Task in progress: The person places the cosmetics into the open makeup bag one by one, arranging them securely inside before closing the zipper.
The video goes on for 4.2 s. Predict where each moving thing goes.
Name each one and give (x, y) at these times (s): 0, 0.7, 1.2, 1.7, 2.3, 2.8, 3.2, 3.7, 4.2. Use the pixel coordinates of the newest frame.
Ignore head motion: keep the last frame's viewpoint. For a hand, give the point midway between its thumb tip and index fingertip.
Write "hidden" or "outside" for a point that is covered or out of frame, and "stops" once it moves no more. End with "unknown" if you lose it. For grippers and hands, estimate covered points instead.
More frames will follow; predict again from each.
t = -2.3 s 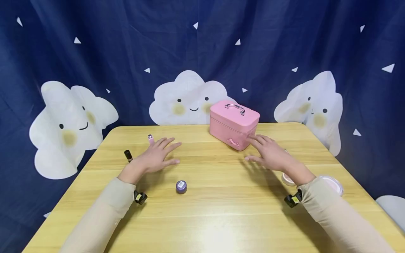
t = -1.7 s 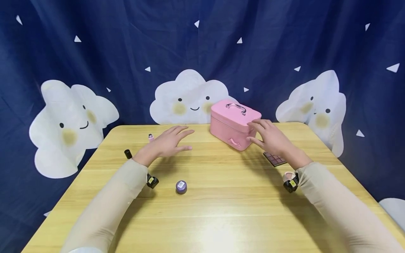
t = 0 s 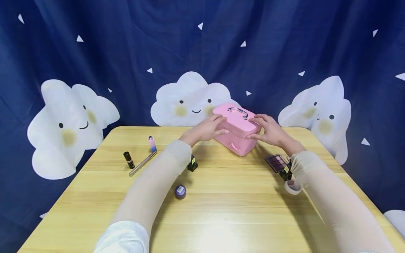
pink makeup case: (235, 129) (234, 132) (232, 135) (229, 140) (226, 146) (224, 152) (224, 157) stops
left hand: (227, 124) (233, 129) (231, 132) (226, 139) (221, 146) (218, 154) (216, 160) (214, 162) (217, 158)
right hand: (249, 129) (247, 133) (242, 135) (240, 143) (236, 152) (233, 161) (232, 166) (231, 167) (224, 164)

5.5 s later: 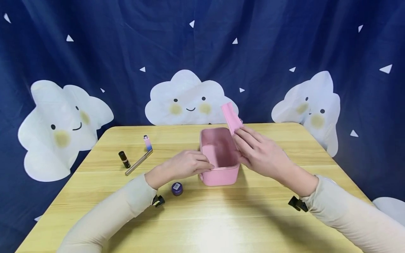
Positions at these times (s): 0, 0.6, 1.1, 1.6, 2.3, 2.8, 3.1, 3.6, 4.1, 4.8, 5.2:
small purple jar: (177, 188) (177, 188) (177, 188) (177, 188) (177, 188) (177, 188) (177, 188) (176, 187) (181, 171) (196, 148) (207, 141)
left hand: (209, 171) (207, 171) (206, 171) (204, 174) (188, 177) (181, 185) (179, 189) (177, 189) (182, 173) (197, 149) (208, 141)
right hand: (234, 143) (252, 139) (263, 141) (268, 143) (270, 141) (271, 142) (271, 141) stops

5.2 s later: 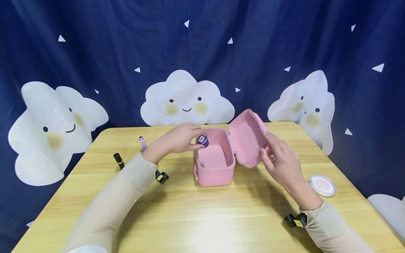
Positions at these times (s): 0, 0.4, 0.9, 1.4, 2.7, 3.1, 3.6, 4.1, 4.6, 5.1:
small purple jar: (202, 141) (212, 138) (219, 139) (219, 142) (218, 146) stops
left hand: (204, 141) (213, 137) (221, 140) (221, 145) (218, 145) (215, 142) (203, 140) (185, 143) (169, 144) (156, 150)

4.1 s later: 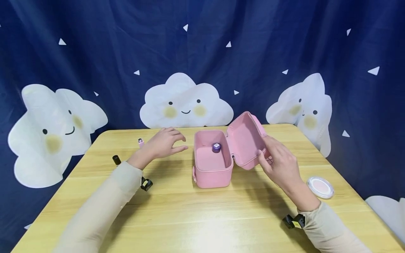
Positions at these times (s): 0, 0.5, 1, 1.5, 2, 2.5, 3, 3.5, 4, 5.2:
slim rose-gold makeup pencil: hidden hidden hidden hidden hidden (143, 158) (141, 163) (147, 161) (158, 156) (208, 147)
left hand: (184, 145) (168, 145) (155, 152) (146, 150) (145, 156) (141, 164) (136, 168) (144, 165) (155, 157) (205, 146)

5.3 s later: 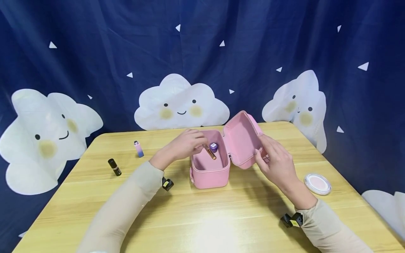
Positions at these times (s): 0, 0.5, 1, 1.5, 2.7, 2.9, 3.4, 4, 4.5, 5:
slim rose-gold makeup pencil: (208, 149) (216, 153) (219, 156) stops
left hand: (204, 147) (214, 151) (217, 155) (218, 157) (205, 150) (202, 149) (184, 146) (159, 141) (146, 140) (140, 142)

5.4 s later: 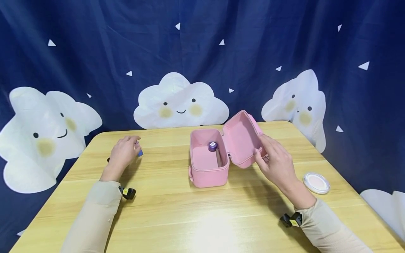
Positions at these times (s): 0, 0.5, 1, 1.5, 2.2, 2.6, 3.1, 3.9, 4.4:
pink and blue roller bottle: (139, 148) (139, 149) (140, 149) (144, 147) (165, 136) (180, 133) (191, 134) (203, 138) (207, 141)
left hand: (136, 142) (136, 143) (137, 143) (141, 142) (162, 134) (178, 131) (189, 130) (203, 136) (207, 138)

